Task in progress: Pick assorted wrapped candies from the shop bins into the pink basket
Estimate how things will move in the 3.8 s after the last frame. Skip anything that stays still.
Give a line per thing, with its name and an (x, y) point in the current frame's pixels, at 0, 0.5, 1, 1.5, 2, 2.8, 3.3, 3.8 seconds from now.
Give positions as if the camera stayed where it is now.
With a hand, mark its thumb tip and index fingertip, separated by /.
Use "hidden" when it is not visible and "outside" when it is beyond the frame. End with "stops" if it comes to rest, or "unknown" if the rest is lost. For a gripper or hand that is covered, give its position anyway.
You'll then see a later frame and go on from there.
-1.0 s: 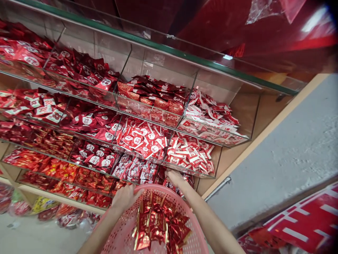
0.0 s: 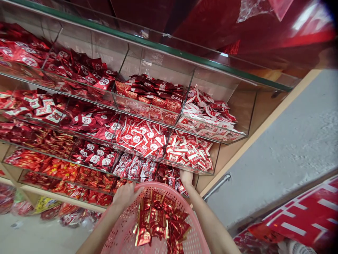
pink plastic basket: (153, 228) (152, 230) (152, 230) (150, 233) (151, 235) (149, 235) (148, 237) (150, 241)

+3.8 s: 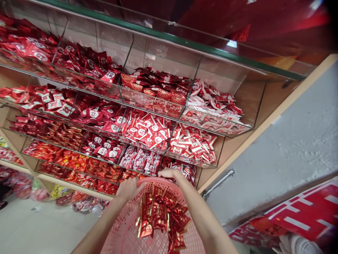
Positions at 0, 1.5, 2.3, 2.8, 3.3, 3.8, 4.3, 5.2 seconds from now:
pink plastic basket: (154, 225) (155, 233) (155, 231) (155, 226) (153, 224) (152, 233) (154, 243) (157, 240)
red and gold wrapped candy: hidden hidden hidden hidden hidden hidden (183, 196) (182, 233)
right hand: (158, 176)/(162, 179) (191, 183)/(192, 179) (185, 174)/(185, 170) (175, 164)/(173, 160) (170, 160)/(168, 157) (188, 178)/(188, 173) (191, 205)/(192, 196) (184, 224)/(182, 216)

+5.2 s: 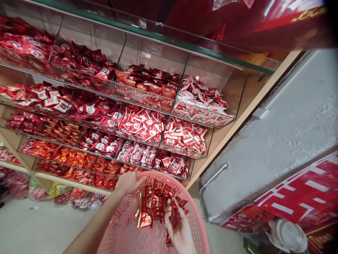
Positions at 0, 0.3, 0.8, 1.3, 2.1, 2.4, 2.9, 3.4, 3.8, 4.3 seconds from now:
pink plastic basket: (153, 222) (154, 223) (156, 226) (153, 228) (150, 230) (150, 228) (149, 231) (149, 231) (150, 230) (150, 233)
red and gold wrapped candy: (175, 214) (177, 216) (171, 219) (160, 228) (164, 242) (163, 236) (163, 233) (164, 233) (165, 232) (161, 229)
right hand: (177, 207)/(175, 200) (180, 203)/(173, 198) (172, 210)/(160, 205) (164, 223)/(158, 213) (169, 233)/(170, 235) (169, 236)/(173, 236) (164, 237)/(168, 239) (165, 236)/(167, 239) (166, 233)/(170, 236) (161, 232)/(167, 234)

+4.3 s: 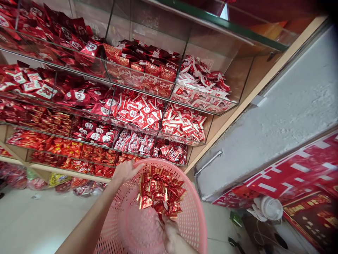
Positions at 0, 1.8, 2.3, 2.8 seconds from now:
pink plastic basket: (151, 214) (151, 204) (167, 212) (165, 208)
left hand: (143, 165)/(133, 166) (138, 164)/(129, 166) (133, 187)/(126, 195) unknown

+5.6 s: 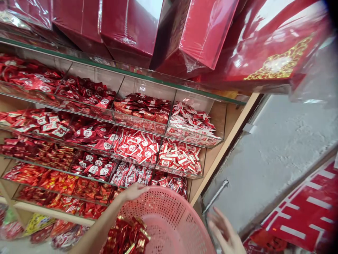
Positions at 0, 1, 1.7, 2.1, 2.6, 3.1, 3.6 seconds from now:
pink plastic basket: (157, 229) (146, 237) (145, 248) (145, 250) outside (152, 234) (150, 227)
red and white wrapped candy: hidden hidden (192, 166) (195, 172) (147, 221) (145, 223) (143, 222)
right hand: (209, 217)/(210, 203) (178, 159)/(183, 155) (189, 162)/(195, 156) (197, 178)/(204, 171) (151, 227)/(151, 223) (167, 186)/(166, 181) (175, 155)/(175, 156)

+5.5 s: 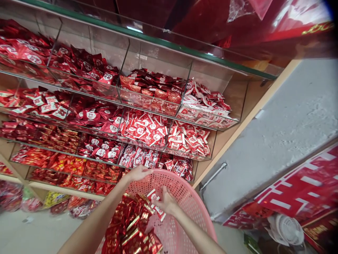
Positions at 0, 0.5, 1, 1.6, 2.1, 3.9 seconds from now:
pink plastic basket: (157, 220) (160, 224) (162, 215) (163, 207) (162, 206) (160, 222)
red and white wrapped candy: (160, 211) (165, 195) (164, 202) (162, 201) (163, 202) hidden
right hand: (154, 202)/(160, 190) (165, 202)/(166, 188) (166, 189)/(165, 181) (198, 141)/(189, 137) (195, 139)/(186, 135) (164, 201)/(159, 193)

